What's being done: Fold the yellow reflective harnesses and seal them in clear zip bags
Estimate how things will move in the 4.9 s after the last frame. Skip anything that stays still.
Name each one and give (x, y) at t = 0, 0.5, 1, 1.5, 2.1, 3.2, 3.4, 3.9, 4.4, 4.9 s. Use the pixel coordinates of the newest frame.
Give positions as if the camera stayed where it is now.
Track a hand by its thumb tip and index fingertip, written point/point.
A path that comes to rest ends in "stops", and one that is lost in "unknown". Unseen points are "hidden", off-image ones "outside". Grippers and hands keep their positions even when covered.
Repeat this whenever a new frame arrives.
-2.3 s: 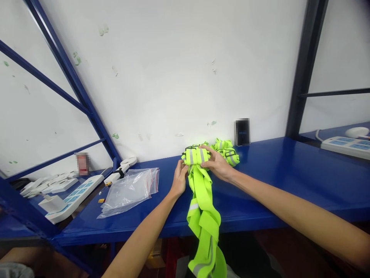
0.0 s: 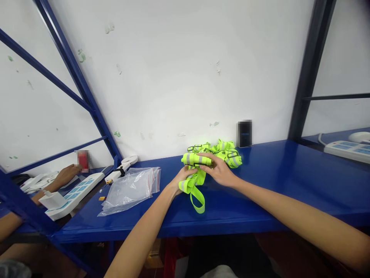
yellow reflective harness: (195, 170) (195, 167) (195, 166) (197, 166) (201, 173) (199, 185) (199, 181) (197, 183) (198, 175) (205, 177)
clear zip bag: (132, 189) (132, 189) (132, 189) (132, 189) (132, 189) (132, 189) (132, 189) (135, 186) (169, 179) (179, 181)
left hand: (200, 170)/(199, 166) (203, 172)/(202, 166) (198, 167)/(200, 167) (197, 167)/(193, 157) (203, 177)/(196, 163) (198, 175)/(200, 174) (185, 162)/(193, 164) (156, 193)/(153, 165) (196, 195)/(192, 161) (186, 190)/(188, 184)
right hand: (202, 166)/(197, 155) (209, 165)/(196, 159) (204, 167)/(202, 148) (206, 167)/(196, 156) (210, 171)/(198, 164) (200, 192)/(193, 177) (200, 189)/(194, 176) (196, 190)/(192, 181) (198, 186)/(195, 174) (205, 186)/(201, 175)

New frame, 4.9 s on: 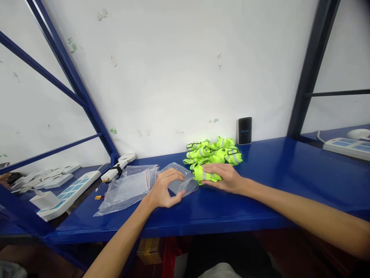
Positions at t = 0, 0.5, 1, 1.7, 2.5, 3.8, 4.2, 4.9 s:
yellow reflective harness: (205, 175) (201, 176) (204, 178) (205, 184) (208, 182) (200, 183) (186, 178) (193, 187)
clear zip bag: (178, 180) (174, 176) (174, 178) (176, 180) (180, 179) (182, 178) (187, 180) (197, 184)
left hand: (186, 189)/(187, 182) (186, 173)/(190, 180) (197, 182)/(197, 174) (201, 193)/(204, 178) (205, 190)/(206, 171) (205, 192)/(206, 172) (217, 197)/(215, 177) (210, 169)/(207, 171)
right hand: (205, 184)/(202, 173) (202, 185)/(198, 175) (205, 185)/(200, 177) (207, 190)/(199, 186) (217, 188)/(202, 180) (213, 187)/(204, 184) (210, 190)/(201, 193) (213, 182)/(214, 192)

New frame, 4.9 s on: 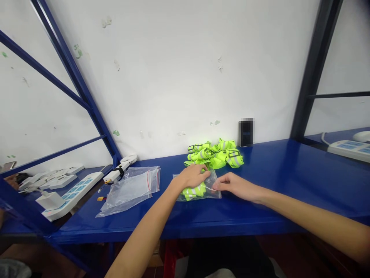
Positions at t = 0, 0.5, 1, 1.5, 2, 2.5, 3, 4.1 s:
left hand: (211, 171)/(207, 173) (204, 163)/(200, 171) (206, 161)/(204, 166) (204, 163)/(204, 166) (201, 162)/(200, 166) (203, 163)/(202, 168) (206, 164)/(205, 168) (180, 160)/(180, 162)
right hand: (213, 185)/(215, 195) (214, 182)/(212, 182) (210, 174)/(213, 173) (210, 175)/(211, 180) (209, 175)/(210, 181) (209, 175)/(210, 180) (206, 168)/(204, 173) (206, 168)/(215, 177)

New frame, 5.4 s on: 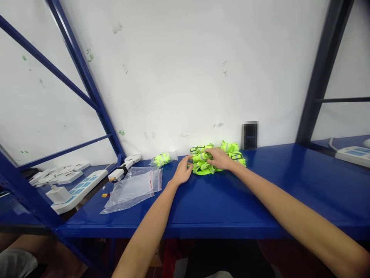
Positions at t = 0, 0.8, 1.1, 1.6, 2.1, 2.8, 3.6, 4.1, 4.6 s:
yellow reflective harness: (203, 162) (203, 161) (204, 169) (200, 177) (201, 194) (208, 217) (204, 212) stops
left hand: (193, 165)/(194, 156) (188, 157)/(190, 154) (191, 160)/(182, 146) unknown
right hand: (208, 160)/(203, 152) (212, 144)/(207, 139) (209, 147)/(204, 147) (205, 165)/(201, 145) (204, 157)/(204, 148) (201, 163)/(204, 163) (202, 166)/(200, 162) (202, 161)/(203, 151) (203, 164)/(200, 152)

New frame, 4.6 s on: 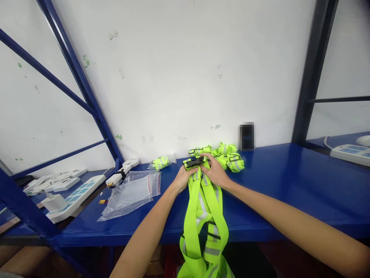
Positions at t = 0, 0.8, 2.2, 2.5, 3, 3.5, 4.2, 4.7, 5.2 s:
yellow reflective harness: (204, 216) (205, 216) (203, 205) (204, 203) (204, 203) (204, 202) (200, 181) (205, 183) (202, 174)
left hand: (199, 168)/(198, 161) (194, 170)/(193, 159) (190, 159)/(196, 158) (189, 158)/(189, 157) (200, 167)/(201, 165) (192, 157)/(205, 162) (195, 161)/(195, 157) (194, 160)/(200, 161) (194, 172)/(190, 156)
right hand: (201, 166)/(199, 155) (201, 164)/(202, 154) (203, 166)/(201, 155) (201, 162)/(202, 151) (203, 158)/(204, 151) (202, 164)/(204, 159) (203, 161)/(207, 153) (207, 163)/(206, 161) (202, 169)/(198, 156)

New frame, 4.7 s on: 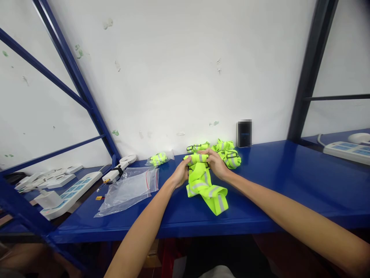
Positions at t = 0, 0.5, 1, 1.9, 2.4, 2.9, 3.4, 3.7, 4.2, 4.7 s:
yellow reflective harness: (202, 179) (200, 171) (202, 165) (197, 162) (196, 158) (190, 168) (192, 177) (188, 174) (191, 177) (189, 182)
left hand: (192, 157)/(198, 157) (191, 168)/(188, 153) (196, 162)/(190, 149) (195, 171)/(191, 156) (195, 162)/(183, 146) (182, 153)/(182, 161) (192, 168)/(193, 165) (188, 167)/(188, 162) (189, 170)/(189, 163) (187, 166)/(193, 166)
right hand: (205, 159)/(203, 157) (200, 165)/(196, 152) (201, 163)/(198, 151) (212, 161)/(197, 153) (211, 158)/(198, 149) (200, 172)/(193, 170) (208, 179)/(196, 181) (200, 180)/(190, 167) (198, 187)/(184, 174) (197, 189)/(187, 187)

